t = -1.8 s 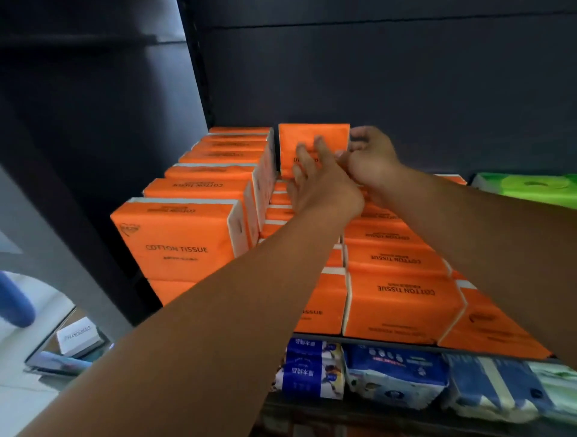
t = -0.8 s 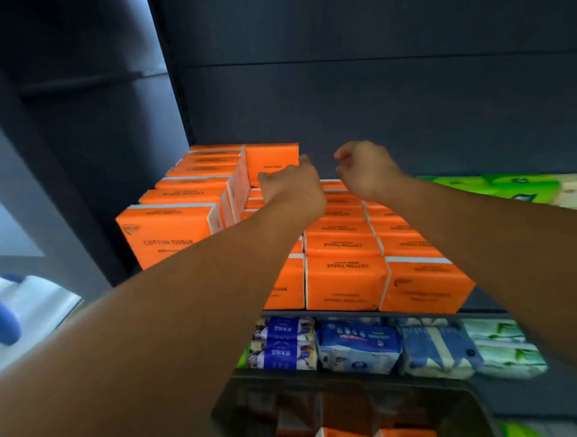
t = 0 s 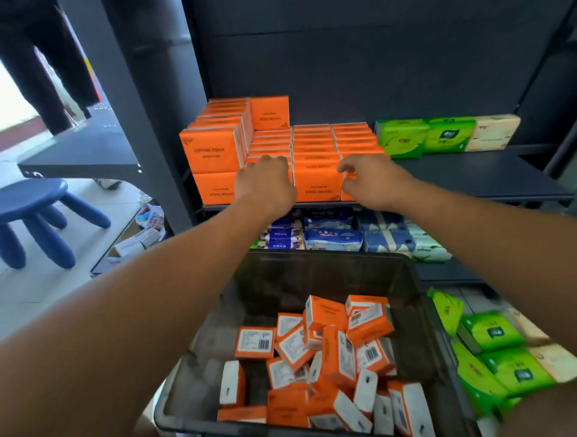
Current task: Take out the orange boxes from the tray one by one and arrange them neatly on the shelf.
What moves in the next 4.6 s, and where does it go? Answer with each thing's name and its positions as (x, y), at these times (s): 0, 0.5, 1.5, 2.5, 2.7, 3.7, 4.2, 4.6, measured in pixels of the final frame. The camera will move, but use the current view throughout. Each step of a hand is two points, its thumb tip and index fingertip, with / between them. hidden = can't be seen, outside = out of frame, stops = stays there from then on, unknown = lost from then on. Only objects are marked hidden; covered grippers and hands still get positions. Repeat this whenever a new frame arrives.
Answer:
orange cotton tissue pack: (326, 314) (326, 314) (327, 312) (311, 280) (311, 267) (299, 145) (290, 121) (276, 118)
left hand: (280, 183)/(282, 167) (286, 255)/(289, 243) (319, 308)/(312, 306) (297, 293)/(297, 281) (294, 279)/(295, 266) (267, 167)/(271, 143) (277, 141)/(265, 112) (285, 144)/(271, 114)
right hand: (345, 181)/(337, 168) (345, 264)/(341, 252) (337, 299)/(334, 294) (328, 266)/(332, 255) (329, 251)/(332, 240) (322, 129)/(323, 119) (304, 115)/(310, 98) (288, 114)/(293, 100)

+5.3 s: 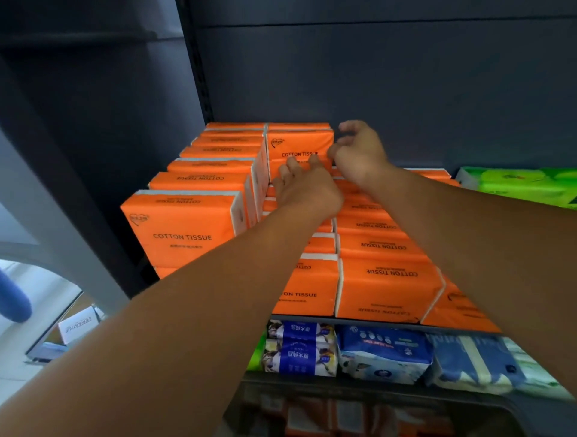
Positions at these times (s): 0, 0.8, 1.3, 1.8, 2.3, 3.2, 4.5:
orange cotton tissue pack: outside outside outside outside outside outside (408, 304)
left hand: (328, 188)/(309, 150) (355, 267)/(348, 260) outside/(357, 394) outside outside outside (334, 319)/(361, 310)
right hand: (331, 150)/(337, 127) (459, 267)/(442, 227) outside/(490, 396) outside outside outside (452, 293)/(474, 224)

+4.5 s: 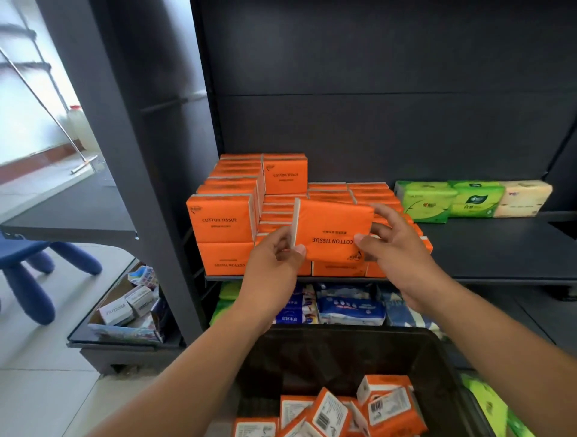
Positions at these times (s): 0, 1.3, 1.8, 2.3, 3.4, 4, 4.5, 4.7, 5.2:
orange cotton tissue pack: (332, 231) (285, 179) stops
orange cotton tissue pack: (394, 412) (394, 412) (394, 412) (394, 412) (394, 412) (387, 411) (372, 385) (368, 370) (349, 311)
left hand: (303, 244)/(312, 232) (306, 205)/(290, 181) (308, 203)/(306, 207) (333, 242)/(333, 243) (331, 401)/(333, 408) (360, 421)/(360, 405) (357, 407)/(356, 383) (341, 379)/(345, 367) (311, 315)/(321, 316)
right hand: (356, 231)/(364, 200) (299, 182)/(303, 161) (331, 190)/(328, 173) (374, 251)/(364, 225) (405, 427)/(391, 400) outside/(390, 392) (385, 386)/(376, 366) (385, 365)/(388, 333) (380, 297)/(385, 286)

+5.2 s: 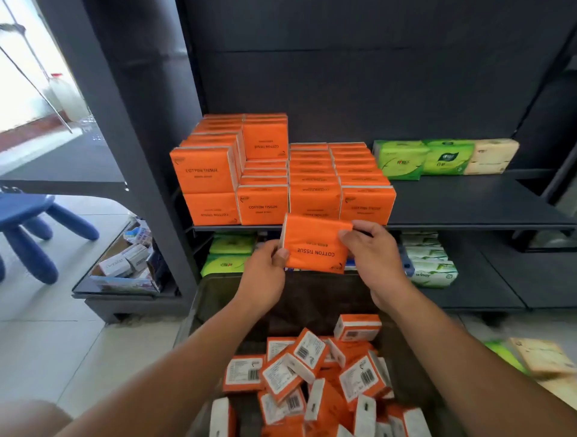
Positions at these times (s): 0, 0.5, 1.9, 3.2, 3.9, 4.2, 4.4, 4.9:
orange cotton tissue pack: (316, 243) (298, 170) (266, 142) stops
orange cotton tissue pack: (326, 405) (326, 405) (326, 405) (326, 405) (326, 405) (334, 396) (334, 393) (317, 369)
left hand: (283, 247)/(292, 249) (267, 175)/(274, 177) (283, 161)/(272, 146) (282, 310)/(278, 294) (319, 383)/(315, 374) (321, 391)/(316, 377) (324, 396)/(319, 373) (292, 368)/(294, 358)
right hand: (342, 230)/(347, 221) (320, 162)/(327, 149) (280, 141)/(286, 128) (378, 295)/(372, 277) (344, 367)/(338, 357) (344, 378)/(340, 371) (348, 376)/(343, 368) (334, 341)/(334, 340)

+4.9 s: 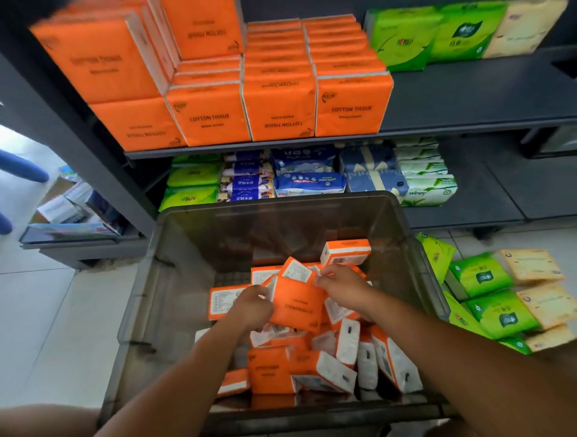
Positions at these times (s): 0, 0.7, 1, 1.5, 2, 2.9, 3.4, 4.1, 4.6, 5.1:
orange cotton tissue pack: (297, 304) (286, 227) (273, 196) (256, 132) (227, 44) (208, 32) (206, 28) stops
left hand: (270, 306)/(273, 295) (252, 237)/(268, 224) (232, 187)/(255, 176) (218, 124)/(228, 94) (193, 49)/outside (224, 66)/(205, 35) (227, 78)/(228, 71) (220, 217)/(211, 230) (240, 309)/(239, 298) (305, 375)/(314, 344)
right hand: (315, 274)/(316, 272) (318, 210)/(316, 195) (309, 186)/(312, 167) (287, 115)/(291, 88) (250, 7)/outside (222, 6)/outside (275, 50)/(276, 30) (327, 225)/(322, 208) (296, 295)/(290, 285) (320, 308)/(316, 304)

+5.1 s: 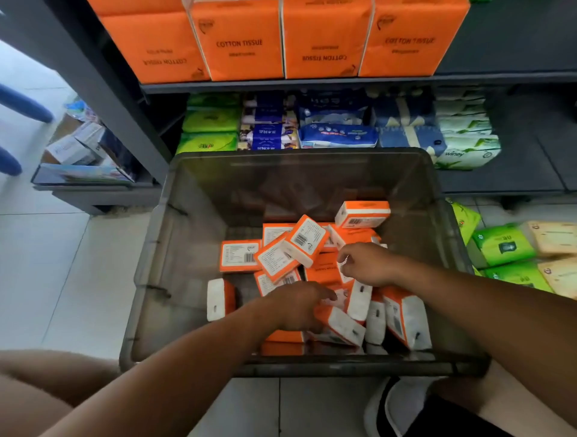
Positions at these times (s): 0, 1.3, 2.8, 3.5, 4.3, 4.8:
orange cotton tissue pack: (335, 323) (289, 173) outside outside outside outside
left hand: (324, 329)/(332, 300) (265, 142)/(267, 156) outside outside outside (248, 124)/(254, 107)
right hand: (342, 267)/(337, 263) (348, 181)/(321, 150) outside outside outside (367, 98)/(361, 63)

